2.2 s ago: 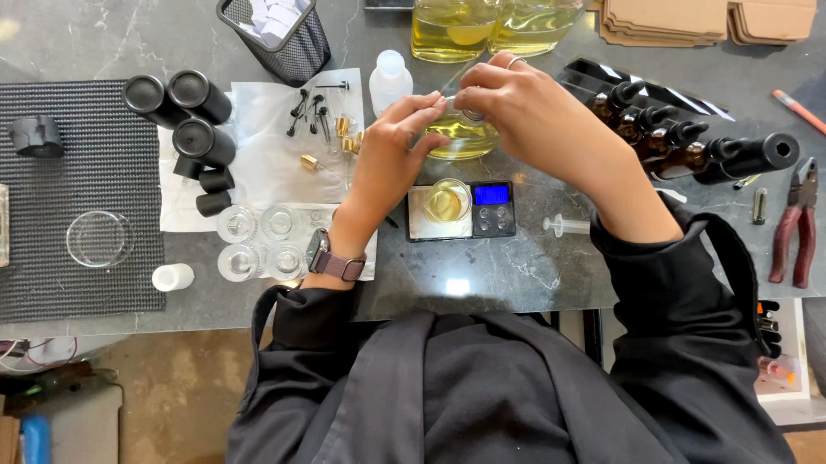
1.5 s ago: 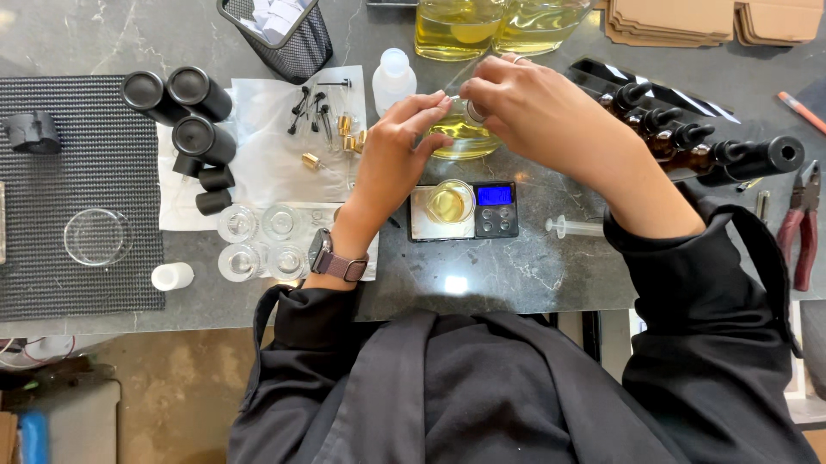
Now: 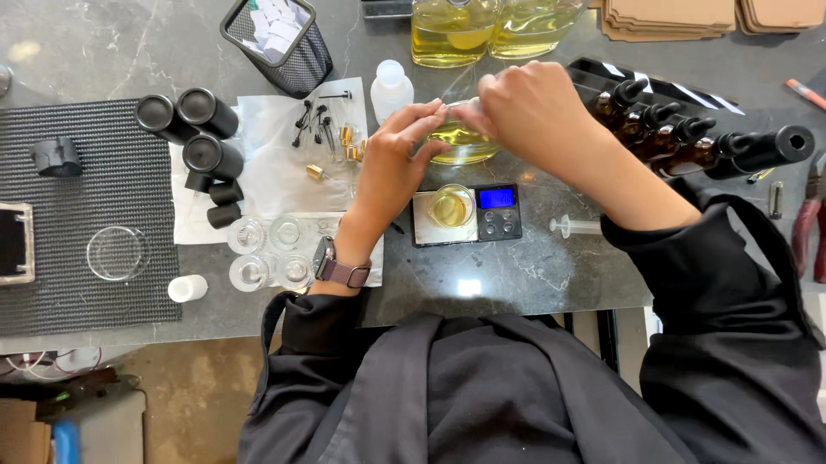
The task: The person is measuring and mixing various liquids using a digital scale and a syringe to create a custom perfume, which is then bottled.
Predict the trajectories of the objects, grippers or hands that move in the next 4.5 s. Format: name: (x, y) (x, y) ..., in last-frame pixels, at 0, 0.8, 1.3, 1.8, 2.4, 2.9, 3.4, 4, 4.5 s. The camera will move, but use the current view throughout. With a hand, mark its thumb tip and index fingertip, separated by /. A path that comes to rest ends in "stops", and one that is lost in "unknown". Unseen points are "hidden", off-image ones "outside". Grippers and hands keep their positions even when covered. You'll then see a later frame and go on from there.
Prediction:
clear bottle of yellow liquid with silver cap: (463, 138) (460, 136) (461, 137) (464, 27) (355, 19) (359, 21) (369, 30) stops
small white plastic bottle: (391, 92) (391, 92) (391, 92) (391, 92) (391, 92) (391, 92) (389, 103) (471, 136) (477, 133)
small white bottle cap: (390, 71) (390, 71) (390, 71) (390, 71) (390, 71) (390, 71) (432, 94) (484, 123) (484, 120)
clear plastic syringe with needle: (581, 227) (581, 227) (581, 227) (581, 227) (581, 227) (581, 227) hidden hidden (559, 231)
left hand: (447, 144)/(448, 111) (447, 145)/(445, 111) (451, 148)/(450, 113) (384, 177)/(368, 133) (390, 199)/(378, 162) (395, 189)/(385, 151) (417, 204)/(410, 166) (452, 181)/(444, 138) (449, 159)/(453, 134)
right hand: (464, 116)/(502, 117) (469, 131)/(483, 110) (456, 150)/(467, 98) (463, 73)/outside (362, 44)/outside (363, 45)/outside (399, 111)/(396, 88) (475, 152)/(475, 99) (557, 238)/(556, 224)

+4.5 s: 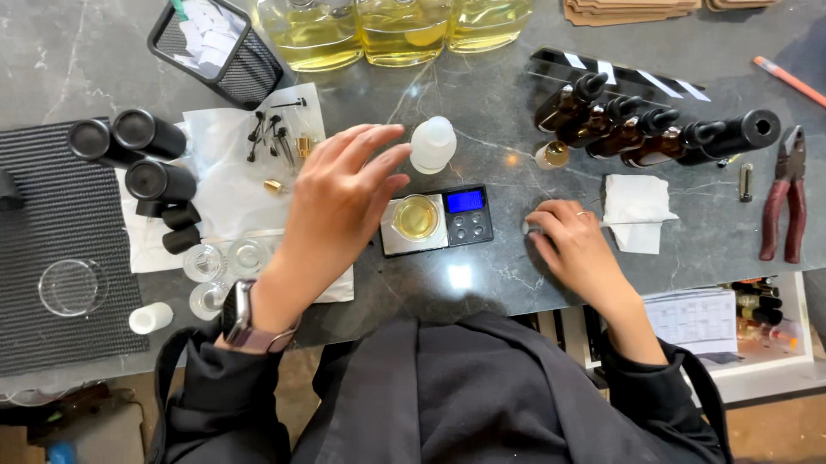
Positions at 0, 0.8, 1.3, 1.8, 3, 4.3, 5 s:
small white bottle cap: (438, 131) (439, 117) (368, 177) (373, 184) hidden (377, 191) (377, 191)
clear plastic syringe with needle: (533, 229) (683, 178) (535, 79) (454, 64) (565, 65) (491, 187) (507, 194)
left hand: (405, 175)/(406, 148) (443, 132)/(429, 135) (364, 166)/(362, 175) (369, 174)/(368, 181) (423, 237)/(380, 177) (441, 260)/(394, 199) (439, 259)/(391, 199)
right hand: (531, 238)/(529, 224) (777, 201)/(773, 181) (586, 54)/(559, 48) (463, 38)/(433, 45) (647, 75)/(535, 61) (499, 165)/(478, 195) (515, 174)/(503, 195)

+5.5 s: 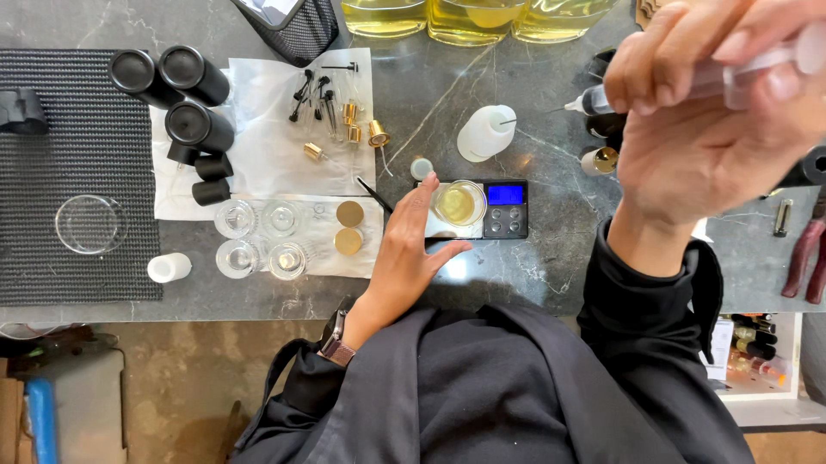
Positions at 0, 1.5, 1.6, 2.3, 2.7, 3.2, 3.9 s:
clear plastic syringe with needle: (690, 84) (639, 168) (612, 168) (697, 160) (639, 161) (636, 166) (619, 169)
right hand: (765, 76)/(726, 66) (749, 138)/(611, 189) (701, 135)/(590, 188) (781, 135)/(663, 177) (717, 116)/(617, 174) (691, 124)/(609, 176) (670, 130)/(604, 171)

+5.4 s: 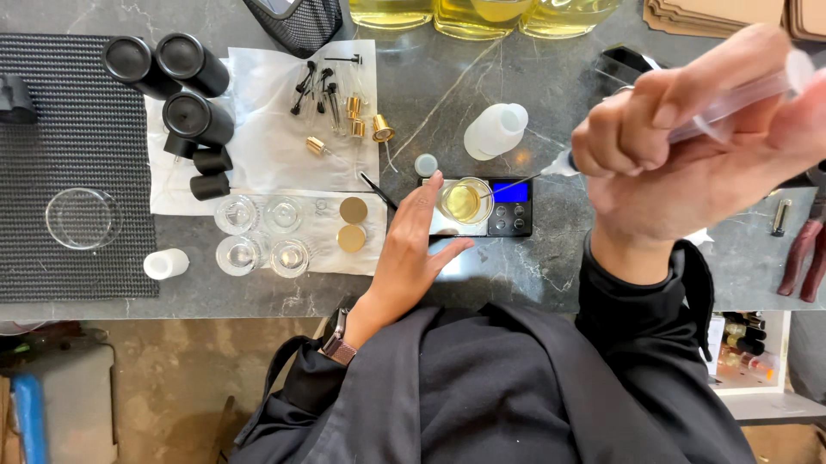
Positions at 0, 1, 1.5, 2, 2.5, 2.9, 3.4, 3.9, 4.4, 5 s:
clear plastic syringe with needle: (690, 125) (718, 117) (620, 119) (724, 50) (697, 51) (668, 94) (708, 135) (570, 234) (582, 236) (582, 236)
left hand: (472, 242)/(436, 177) (469, 241)/(434, 175) (469, 241)/(434, 177) (469, 242)/(433, 178) (469, 242)/(434, 176) (472, 241)/(438, 171) (471, 244)/(438, 175) (477, 238)/(449, 170) (465, 247)/(431, 185) (343, 272)/(323, 242)
right hand: (824, 120)/(675, 129) outside/(696, 114) (689, 71)/(611, 123) outside/(726, 32) (806, 31)/(680, 49) (736, 75)/(665, 55) (758, 182)/(761, 167) (576, 286)/(552, 281) (574, 235)/(555, 230) (437, 220)/(428, 225)

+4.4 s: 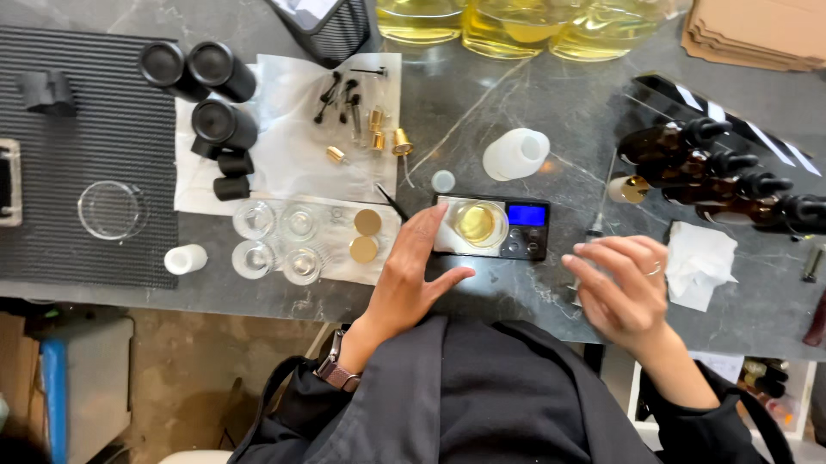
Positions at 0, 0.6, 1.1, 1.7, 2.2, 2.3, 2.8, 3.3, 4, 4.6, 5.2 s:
small glass beaker: (479, 223) (479, 223) (479, 223) (479, 223) (479, 223) (479, 223) (479, 223) (479, 223) (481, 225) (477, 274) (174, 338)
black tweezers: (394, 204) (394, 204) (394, 204) (394, 204) (383, 213) (388, 204) (412, 192) (409, 199) (405, 208) (405, 208) hidden
small white magnetic stir bar: hidden hidden hidden hidden (392, 190) (398, 187) (482, 166) (502, 228) hidden hidden (173, 341)
left hand: (471, 270)/(441, 206) (346, 291)/(328, 260) (304, 280)/(288, 250) (348, 271)/(336, 244) (397, 223)/(372, 194) (393, 218)/(379, 193) (414, 209)/(396, 173) (483, 256)/(460, 194) (483, 250)/(469, 201) (482, 304)/(456, 251) (137, 381)/(67, 348)
right hand: (583, 269)/(564, 262) (442, 249)/(432, 252) (386, 191)/(398, 186) (389, 184)/(405, 181) (389, 200)/(397, 198) (393, 200)/(402, 197) (476, 181)/(476, 178) (511, 229)/(508, 223) (480, 248)/(484, 191) (462, 295)/(467, 246) (154, 374)/(125, 317)

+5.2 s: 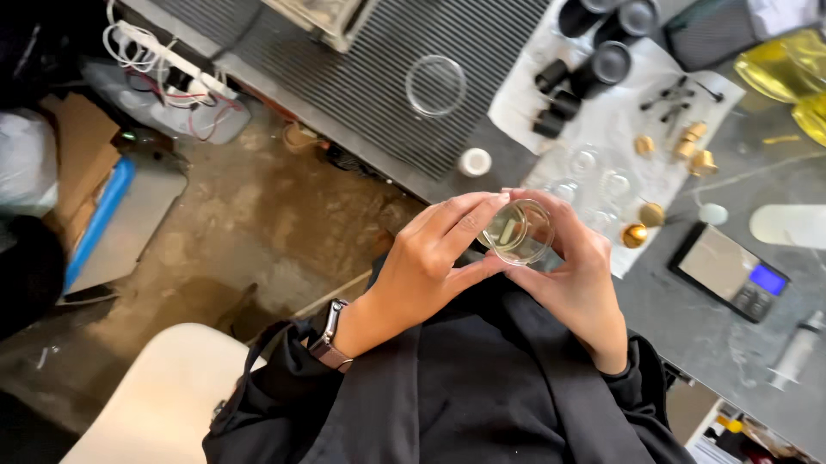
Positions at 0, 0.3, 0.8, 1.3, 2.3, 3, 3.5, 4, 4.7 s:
small glass beaker: (516, 231) (370, 151) (290, 18) outside outside stops
small white magnetic stir bar: (507, 232) (362, 155) (284, 33) outside outside stops
left hand: (510, 252)/(503, 194) (365, 176)/(342, 112) (286, 54)/outside outside (222, 19)/outside (241, 17)/outside (236, 8)/outside (232, 2)/outside (237, 13)/outside
right hand: (490, 252)/(518, 191) (349, 186)/(369, 109) (268, 67)/outside outside (325, 58)/(322, 53) (321, 49)/(326, 61) (322, 50)/(329, 65) (324, 48)/(331, 64) (315, 48)/(322, 47)

